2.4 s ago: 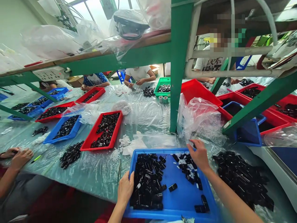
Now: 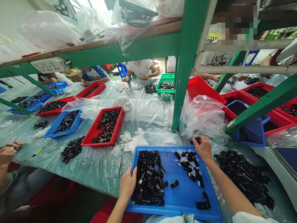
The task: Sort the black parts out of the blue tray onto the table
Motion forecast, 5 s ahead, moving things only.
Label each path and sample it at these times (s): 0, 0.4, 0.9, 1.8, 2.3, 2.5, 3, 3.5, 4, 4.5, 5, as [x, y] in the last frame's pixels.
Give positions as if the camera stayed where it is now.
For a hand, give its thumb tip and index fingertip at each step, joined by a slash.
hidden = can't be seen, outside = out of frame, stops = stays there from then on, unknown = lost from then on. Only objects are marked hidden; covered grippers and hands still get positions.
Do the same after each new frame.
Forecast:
small black plastic part: [174, 184] [174, 184] [174, 184] [174, 184] [167, 185] [175, 188] [196, 140] hidden hidden hidden hidden
small black plastic part: hidden hidden hidden hidden hidden hidden hidden hidden [163, 175] [165, 173] [181, 153]
right hand: [193, 138]/[194, 138] [177, 151]/[175, 146] [168, 170]/[162, 168] [183, 157]/[180, 151] [171, 187]/[167, 187] [179, 189]/[175, 189] [195, 140]/[196, 139] [164, 174]/[160, 167] [167, 179]/[162, 173] [168, 177]/[167, 173] [181, 153]/[183, 154]

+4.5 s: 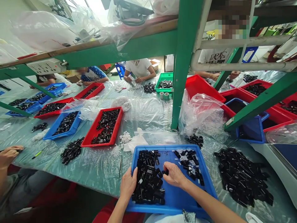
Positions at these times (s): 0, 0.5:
small black plastic part: [165, 172] [180, 152]
right hand: [168, 176]/[166, 172] [180, 152]/[183, 153]

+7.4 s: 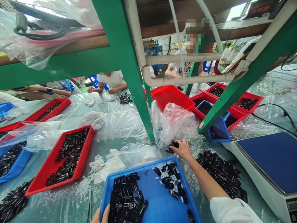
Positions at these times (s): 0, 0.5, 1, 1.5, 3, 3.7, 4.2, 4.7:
small black plastic part: [174, 144] [179, 150] hidden hidden hidden hidden hidden hidden
small black plastic part: hidden hidden [145, 206] [169, 158] hidden hidden hidden hidden
small black plastic part: hidden hidden hidden hidden [136, 195] [174, 148] hidden hidden
right hand: [171, 146]/[175, 145] [174, 151]/[176, 145] [150, 210]/[142, 206] [167, 162]/[165, 158] [144, 204]/[135, 200] [170, 147]/[172, 145] [139, 186]/[130, 183] [154, 175]/[149, 173]

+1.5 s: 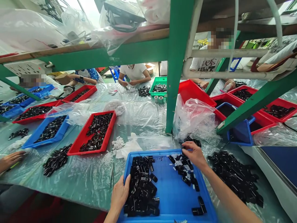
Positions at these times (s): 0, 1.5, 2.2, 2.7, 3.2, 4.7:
small black plastic part: hidden [151, 172] [189, 140] hidden hidden hidden
right hand: [183, 149]/[180, 146] [157, 180]/[150, 175] [186, 138]/[187, 136] [154, 165]/[146, 161] [170, 157]/[165, 155] [179, 146]/[178, 144]

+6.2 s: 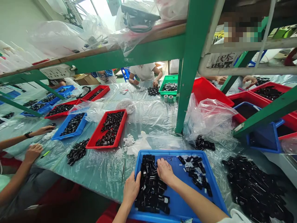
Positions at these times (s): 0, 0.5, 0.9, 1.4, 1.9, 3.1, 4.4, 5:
small black plastic part: [182, 152] [207, 140] hidden hidden hidden hidden hidden hidden
small black plastic part: hidden hidden [163, 183] [167, 177] [201, 142] hidden hidden hidden
right hand: [159, 169]/[155, 163] [203, 140]/[204, 139] [172, 169]/[170, 164] [170, 180]/[165, 179] [200, 143]/[200, 140] [206, 143]/[208, 138] [185, 158]/[182, 154] [177, 179]/[175, 173]

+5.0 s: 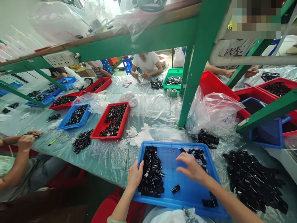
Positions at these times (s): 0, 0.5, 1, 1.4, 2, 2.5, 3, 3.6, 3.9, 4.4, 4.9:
small black plastic part: [176, 189] [193, 163] [207, 142] hidden hidden hidden hidden hidden hidden hidden hidden
small black plastic part: hidden hidden hidden hidden [157, 171] [209, 138] hidden hidden hidden hidden hidden
small black plastic part: hidden hidden hidden hidden hidden [163, 166] [163, 166] [161, 165] [196, 141] [208, 139] hidden
right hand: [178, 168]/[176, 163] [165, 177]/[161, 174] [201, 142]/[199, 140] [188, 144]/[187, 141] [163, 173]/[158, 172] [204, 138]/[205, 135] [171, 160]/[163, 155] [163, 166]/[160, 167] [194, 142]/[192, 139] [206, 140]/[206, 138] [193, 148]/[192, 146]

